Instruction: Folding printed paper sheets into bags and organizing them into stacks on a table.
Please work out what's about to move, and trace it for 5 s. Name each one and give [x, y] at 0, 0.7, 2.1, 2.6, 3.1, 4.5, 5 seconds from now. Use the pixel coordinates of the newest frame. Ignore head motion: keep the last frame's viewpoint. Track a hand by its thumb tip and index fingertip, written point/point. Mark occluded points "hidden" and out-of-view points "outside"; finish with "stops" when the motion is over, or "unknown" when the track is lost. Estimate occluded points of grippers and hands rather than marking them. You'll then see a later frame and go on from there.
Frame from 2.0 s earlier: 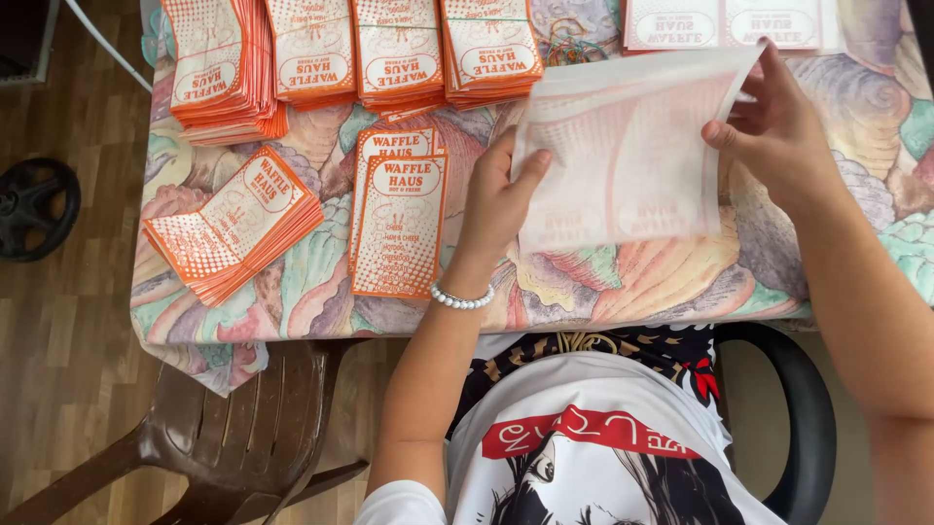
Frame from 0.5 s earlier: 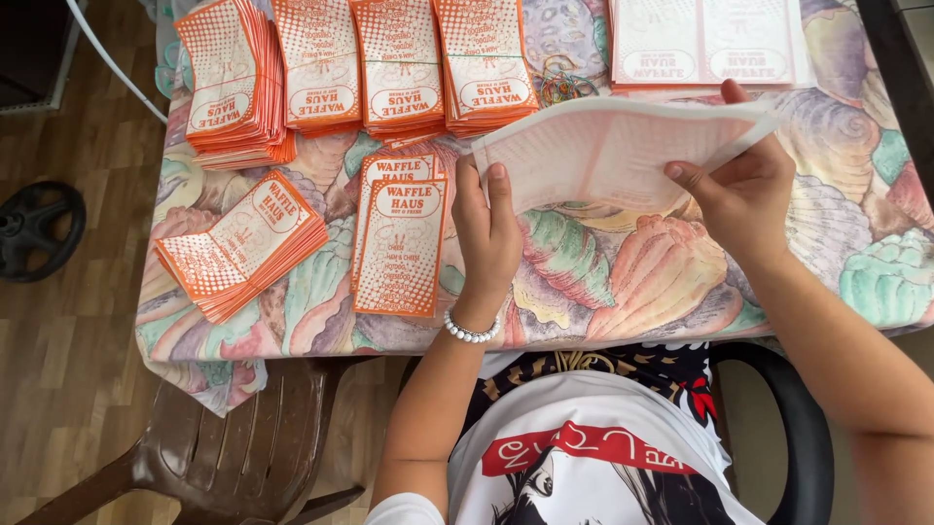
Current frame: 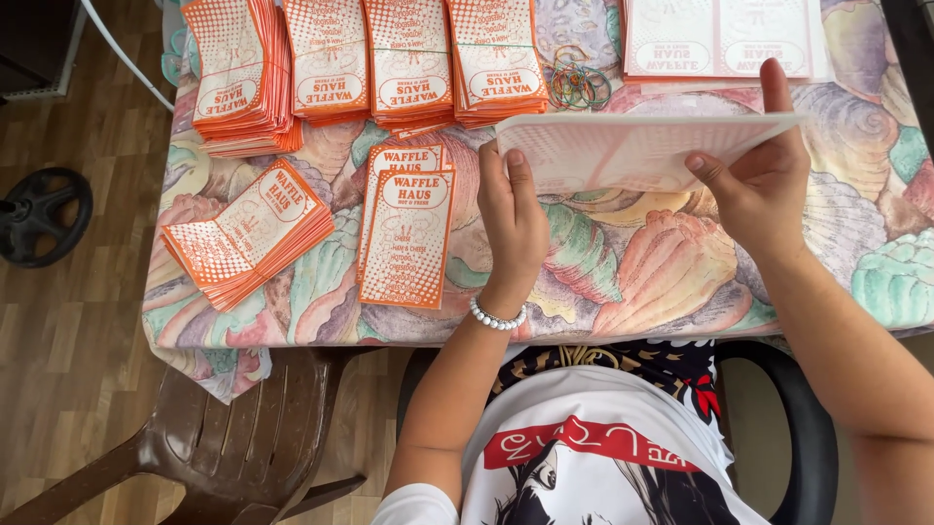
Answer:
white printed Waffle Haus sheet with folded edges: [635, 152] [635, 147] [647, 140] [647, 139] [641, 138] [625, 241] [625, 241]
left hand: [511, 154]/[520, 151] [518, 156]/[524, 153] [520, 159]/[530, 157] [517, 162]/[529, 153] [517, 160]/[529, 146] [514, 176]/[532, 181] [524, 182]/[535, 186]
right hand: [695, 158]/[771, 72] [688, 160]/[771, 71] [696, 148]/[759, 71] [682, 156]/[708, 131] [690, 131]/[788, 49] [610, 164]/[608, 162] [662, 152]/[632, 161]

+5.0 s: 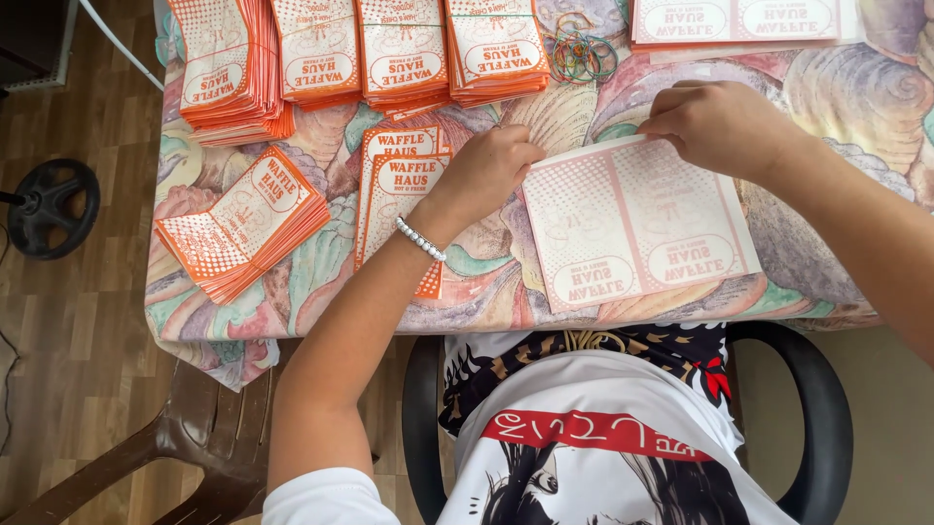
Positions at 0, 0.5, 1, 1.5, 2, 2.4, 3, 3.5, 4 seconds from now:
left hand: [529, 162]/[540, 166] [527, 177]/[540, 179] [536, 173]/[545, 178] [532, 184]/[529, 198] [537, 186]/[537, 192] [536, 183]/[539, 189] [518, 181]/[524, 188] [534, 213]/[565, 176] [566, 223]/[559, 162]
right hand: [676, 125]/[644, 135] [676, 149]/[660, 151] [667, 146]/[593, 154] [664, 147]/[595, 152] [663, 148]/[591, 153] [656, 150]/[584, 158] [666, 148]/[594, 153] [661, 153]/[596, 156] [659, 156]/[598, 153]

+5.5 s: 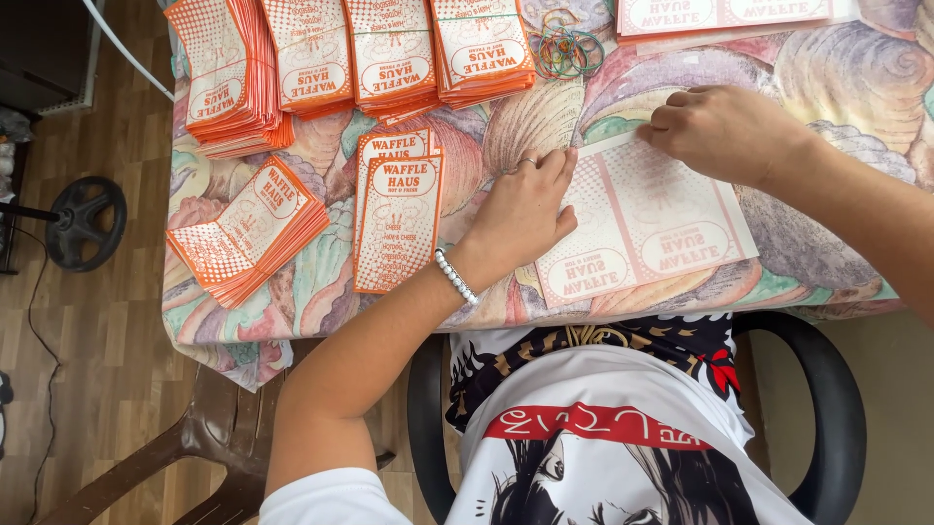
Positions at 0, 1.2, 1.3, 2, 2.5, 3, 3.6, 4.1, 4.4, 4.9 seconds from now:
white printed Waffle Haus sheet with folded edges: [632, 217] [629, 220] [629, 218] [634, 212] [634, 213] [638, 209] [643, 200] [654, 126] [666, 203] [613, 247]
left hand: [571, 207]/[572, 150] [621, 190]/[615, 140] [623, 189]/[617, 143] [639, 181]/[641, 123] [643, 184]/[639, 127] [628, 124]/[639, 135] [635, 117]/[642, 119] [535, 146]/[539, 131] [526, 214]/[537, 244] [535, 217]/[545, 236]
right hand: [677, 136]/[651, 134] [689, 141]/[656, 131] [697, 136]/[676, 129] [702, 124]/[675, 116] [698, 142]/[669, 118] [794, 81]/[749, 67] [805, 48]/[800, 13] [688, 115]/[732, 50] [715, 204]/[811, 51] [543, 165]/[537, 149]

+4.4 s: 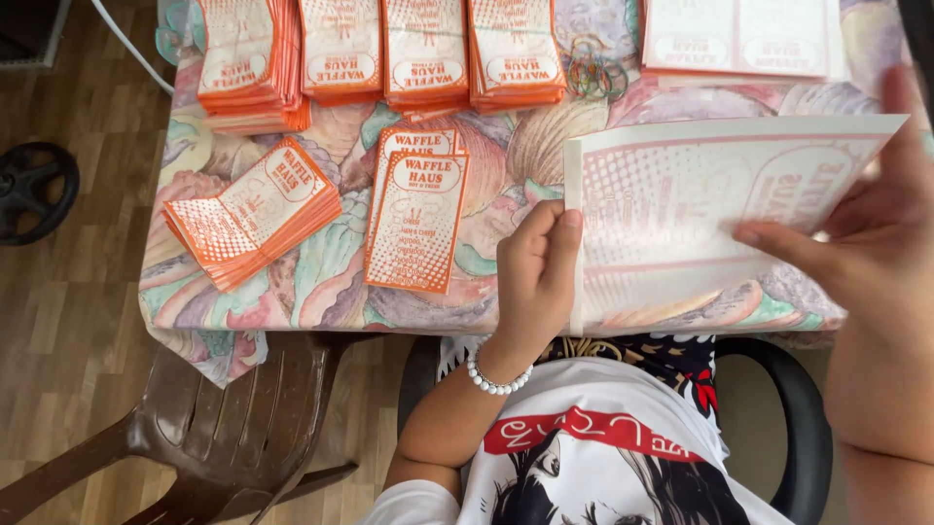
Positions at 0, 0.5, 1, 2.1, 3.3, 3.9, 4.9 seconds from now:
white printed Waffle Haus sheet with folded edges: [708, 216] [637, 257] [628, 255] stops
left hand: [576, 213]/[579, 245] [563, 222]/[569, 242] [539, 224]/[544, 188] [542, 231]/[539, 189] [544, 231]/[541, 184] [547, 222]/[543, 185] [582, 220]/[597, 172]
right hand: [745, 222]/[848, 92] [577, 173]/[571, 157] [552, 178]/[547, 167] [563, 193]/[559, 191] [590, 187]/[593, 192] [646, 177]/[651, 187] [679, 184]/[677, 198]

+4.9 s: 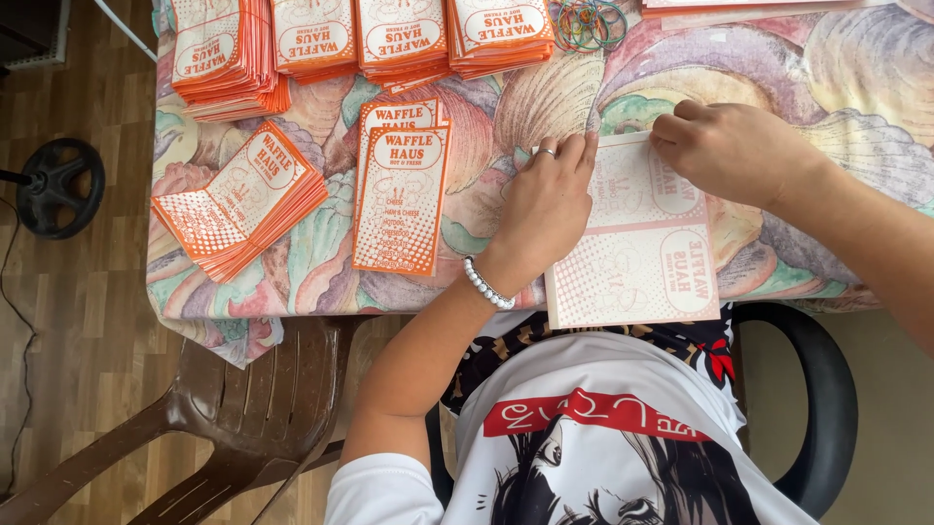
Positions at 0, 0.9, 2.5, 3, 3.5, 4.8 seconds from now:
white printed Waffle Haus sheet: hidden hidden [655, 431] [627, 495] [725, 76] hidden
creased white printed Waffle Haus sheet: hidden hidden hidden hidden [684, 91] [339, 182]
left hand: [579, 186]/[594, 132] [585, 189]/[606, 137] [588, 175]/[612, 139] [589, 180]/[604, 151] [601, 174]/[606, 156] [321, 298]/[267, 310]
right hand: [689, 138]/[687, 155] [682, 138]/[632, 130] [709, 137]/[703, 147] outside/[574, 464] [779, 81]/[797, 16] unknown

